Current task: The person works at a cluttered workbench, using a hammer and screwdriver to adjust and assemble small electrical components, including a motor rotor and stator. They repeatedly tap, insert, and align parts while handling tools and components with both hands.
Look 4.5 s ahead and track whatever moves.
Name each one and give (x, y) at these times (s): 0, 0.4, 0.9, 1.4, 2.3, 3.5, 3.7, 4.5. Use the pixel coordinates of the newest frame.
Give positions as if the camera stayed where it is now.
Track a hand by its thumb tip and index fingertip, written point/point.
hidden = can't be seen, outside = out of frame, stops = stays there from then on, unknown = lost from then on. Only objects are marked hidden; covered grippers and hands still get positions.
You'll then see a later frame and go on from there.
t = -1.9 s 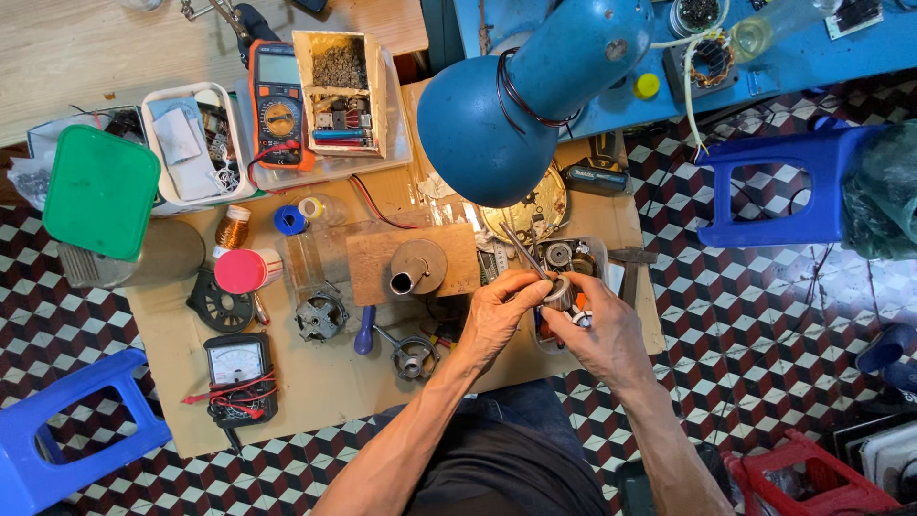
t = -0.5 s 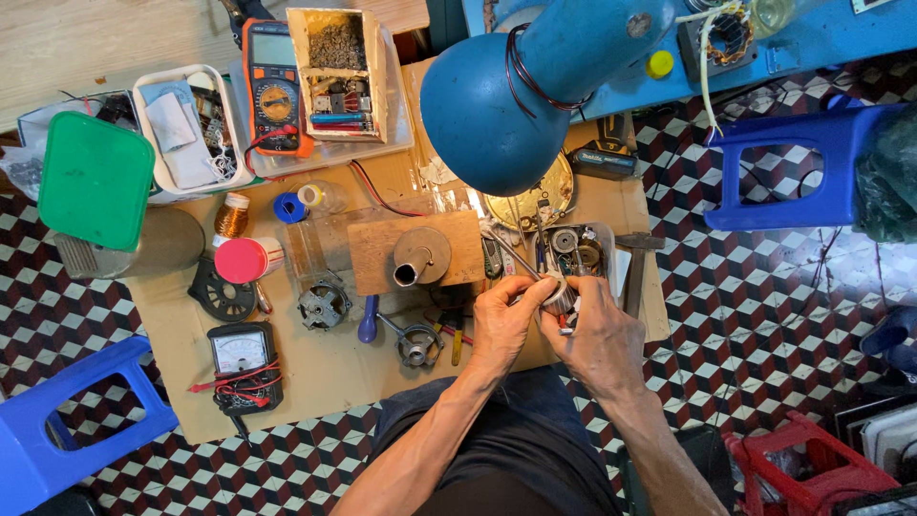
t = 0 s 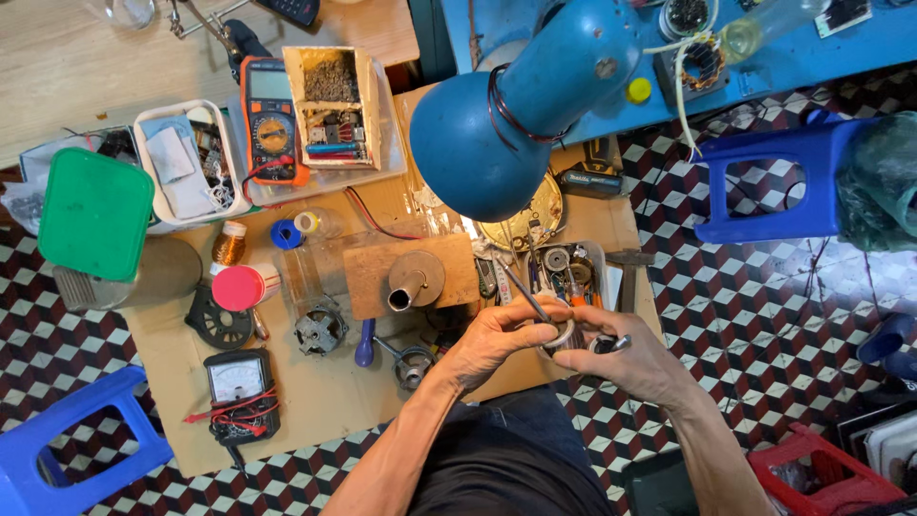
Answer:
motor rotor with long steel shaft: (557, 331) (565, 325) (562, 327) (584, 316) (604, 289) (531, 256) stops
motor rotor with long steel shaft: (606, 344) (600, 342) (603, 335) (605, 328) (631, 301) (578, 263) stops
left hand: (547, 333)/(563, 316) (556, 324)/(564, 316) (539, 289)/(538, 290) (522, 263)/(517, 244) (527, 221)/(522, 212) (493, 216)/(501, 202) (494, 213)/(501, 197) (498, 219)/(505, 206)
right hand: (563, 355)/(554, 322) (556, 345)/(552, 314) (547, 345)/(573, 320) (569, 320)/(577, 312) (593, 291)/(598, 288) (526, 259)/(518, 253) (525, 258)/(518, 252) (523, 265)/(523, 247)

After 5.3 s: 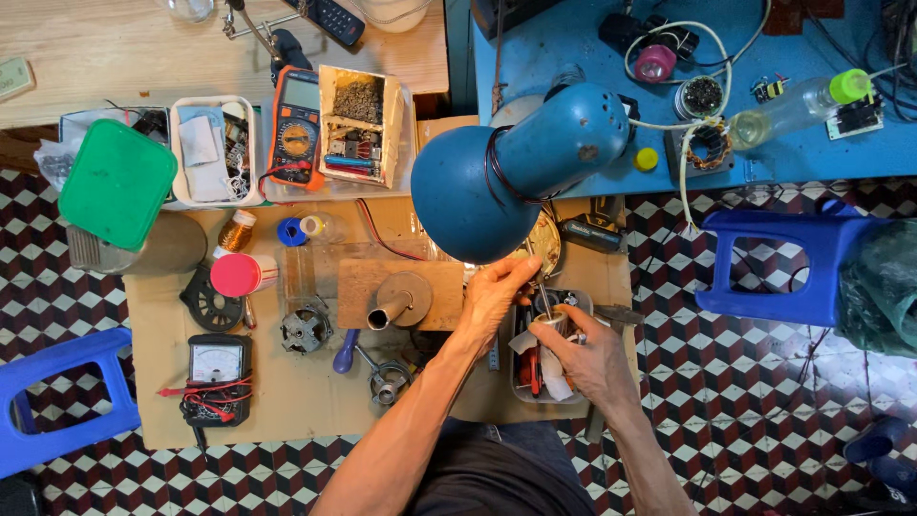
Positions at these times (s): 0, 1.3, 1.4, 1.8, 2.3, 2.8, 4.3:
motor rotor with long steel shaft: (555, 324) (555, 338) (555, 335) (560, 336) (558, 334) (551, 333) (578, 345)
motor rotor with long steel shaft: hidden (581, 375) (581, 375) (587, 351) (583, 346) (590, 354) (615, 364)
left hand: (534, 261)/(538, 265) (547, 288)/(558, 301) (547, 285)/(562, 296) (549, 285)/(562, 294) (525, 276)/(542, 282) (530, 276)/(544, 284) (559, 297)/(579, 301)
right hand: (539, 332)/(545, 312) (550, 340)/(540, 345) (555, 338)/(544, 341) (550, 343)/(555, 344) (545, 339)/(549, 335) (551, 337)/(541, 338) (570, 353)/(571, 349)

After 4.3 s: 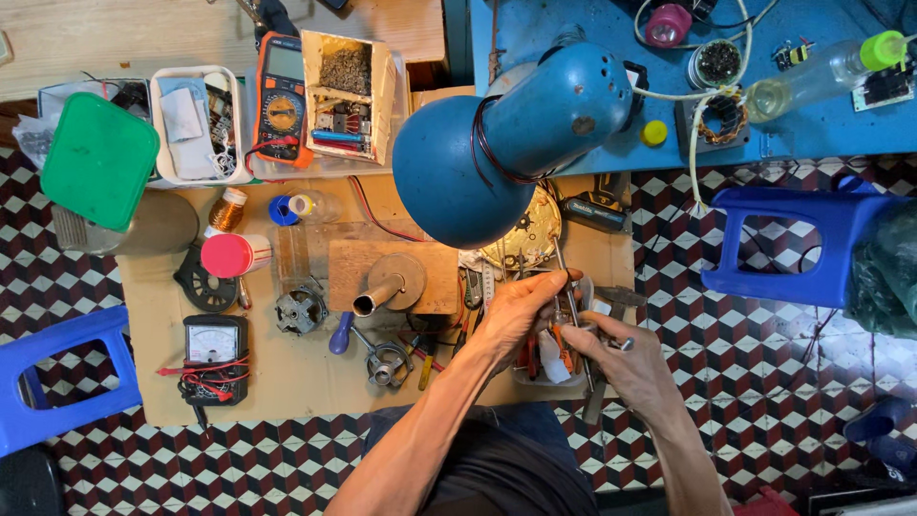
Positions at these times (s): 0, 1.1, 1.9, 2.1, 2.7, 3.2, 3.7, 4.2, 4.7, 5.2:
motor rotor with long steel shaft: (577, 327) (566, 340) (567, 316) (562, 315) (571, 321) (461, 382) (286, 349) (298, 362) (340, 360) (359, 384)
motor rotor with long steel shaft: (616, 345) (597, 368) (592, 340) (591, 333) (605, 359) (492, 364) (337, 372) (337, 403) (375, 378) (389, 408)
left hand: (558, 277)/(579, 281) (536, 268)/(565, 265) (542, 267)/(544, 271) (536, 256)/(544, 275) (545, 284)/(564, 280) (370, 334)/(402, 316) (218, 305)/(270, 285) (269, 336)/(310, 336) (284, 325)/(325, 310) (316, 327)/(338, 312)
right hand: (570, 335)/(571, 330) (580, 329)/(550, 328) (542, 325)/(578, 298) (550, 329)/(563, 310) (581, 337)/(571, 319) (497, 358)/(483, 350) (279, 350)/(295, 330) (280, 374)/(298, 336) (322, 378)/(368, 330) (333, 407)/(370, 361)

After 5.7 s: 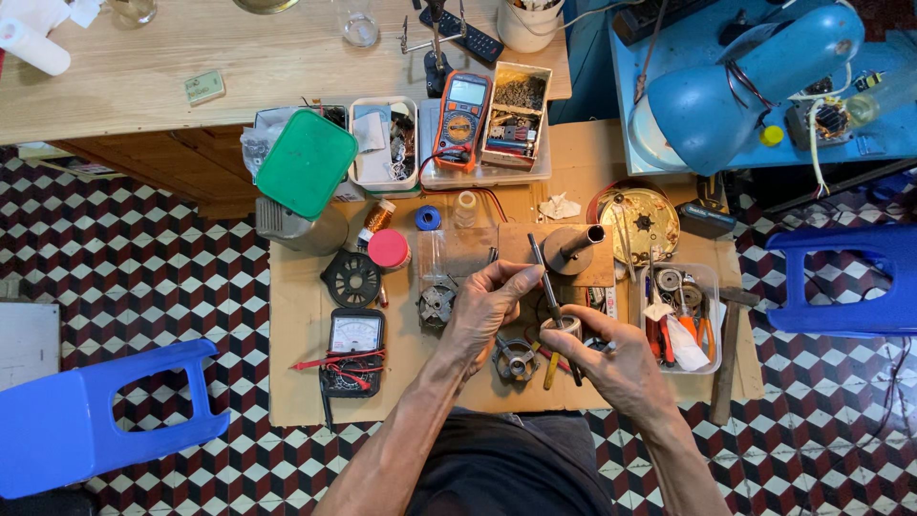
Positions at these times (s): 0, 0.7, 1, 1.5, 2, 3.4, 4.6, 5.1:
motor rotor with long steel shaft: (560, 328) (556, 338) (547, 339) (540, 340) (517, 322) (486, 305) (502, 306) (502, 310)
motor rotor with long steel shaft: (598, 344) (589, 372) (582, 375) (575, 377) (554, 337) (528, 327) (536, 326) (537, 347)
left hand: (531, 274)/(534, 277) (541, 277)/(532, 268) (526, 281)/(519, 269) (507, 261)/(532, 263) (488, 258)/(495, 266) (449, 239)/(477, 248) (476, 247)/(498, 245) (478, 255)/(497, 256)
right hand: (551, 341)/(553, 319) (566, 332)/(545, 331) (555, 332)/(537, 332) (548, 334)/(533, 332) (508, 326)/(514, 312) (486, 306)/(477, 302) (491, 314)/(503, 294) (511, 310)/(497, 301)

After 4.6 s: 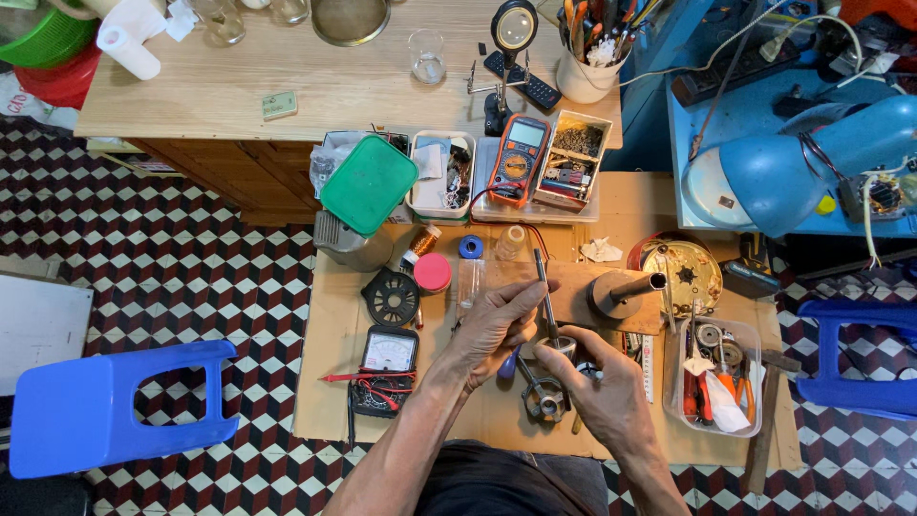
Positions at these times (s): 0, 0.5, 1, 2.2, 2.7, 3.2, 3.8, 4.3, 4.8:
motor rotor with long steel shaft: (556, 348) (554, 352) (560, 350) (423, 252) (315, 129) (345, 157) hidden hidden hidden
motor rotor with long steel shaft: (589, 373) (584, 394) (585, 375) (477, 284) (514, 332) (543, 370) (643, 433) (749, 373) (781, 345)
left hand: (538, 287)/(556, 288) (538, 295)/(553, 298) (536, 299)/(544, 296) (402, 222)/(408, 242) (294, 111)/(304, 140) (348, 157)/(341, 140) (474, 316)/(484, 322) (626, 354)/(643, 351) (667, 342)/(672, 330)
right hand: (545, 356)/(555, 336) (562, 354)/(544, 343) (544, 361)/(564, 338) (434, 282)/(454, 237) (542, 345)/(552, 330) (518, 359)/(528, 353) (638, 407)/(631, 402) (763, 365)/(754, 360) (800, 332)/(781, 331)

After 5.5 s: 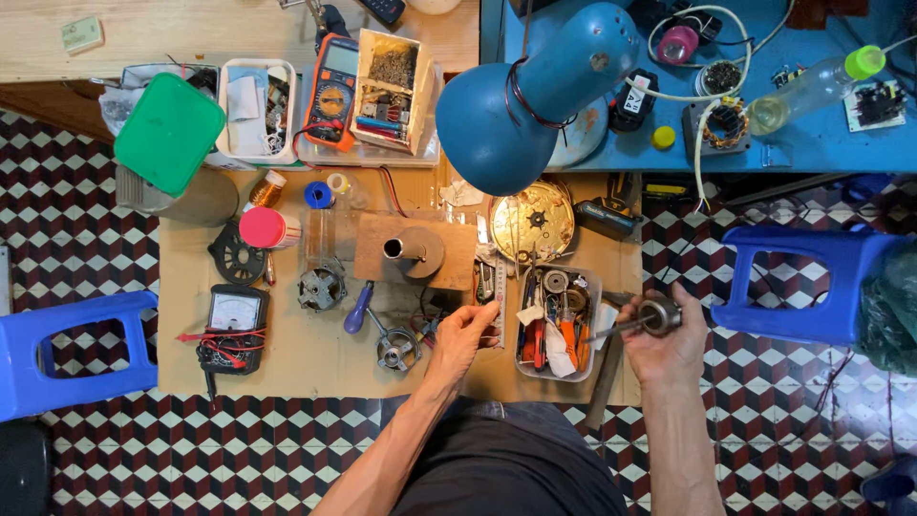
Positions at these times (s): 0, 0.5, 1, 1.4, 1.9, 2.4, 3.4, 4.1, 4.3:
motor rotor with long steel shaft: (656, 315) hidden hidden hidden (587, 251) (566, 265) stops
left hand: (491, 307)/(495, 315) (520, 291)/(517, 275) (515, 290)/(511, 273) (514, 301)/(511, 291) (531, 254)/(533, 244) (504, 236)/(515, 226) (504, 242)/(509, 226) (504, 243)/(501, 222) (503, 244)/(500, 223)
right hand: (681, 292)/(656, 298) (548, 264)/(548, 254) (537, 251)/(547, 248) (534, 221)/(548, 213) (556, 242)/(574, 224) (538, 254)/(543, 232) (535, 258)/(536, 238) stops

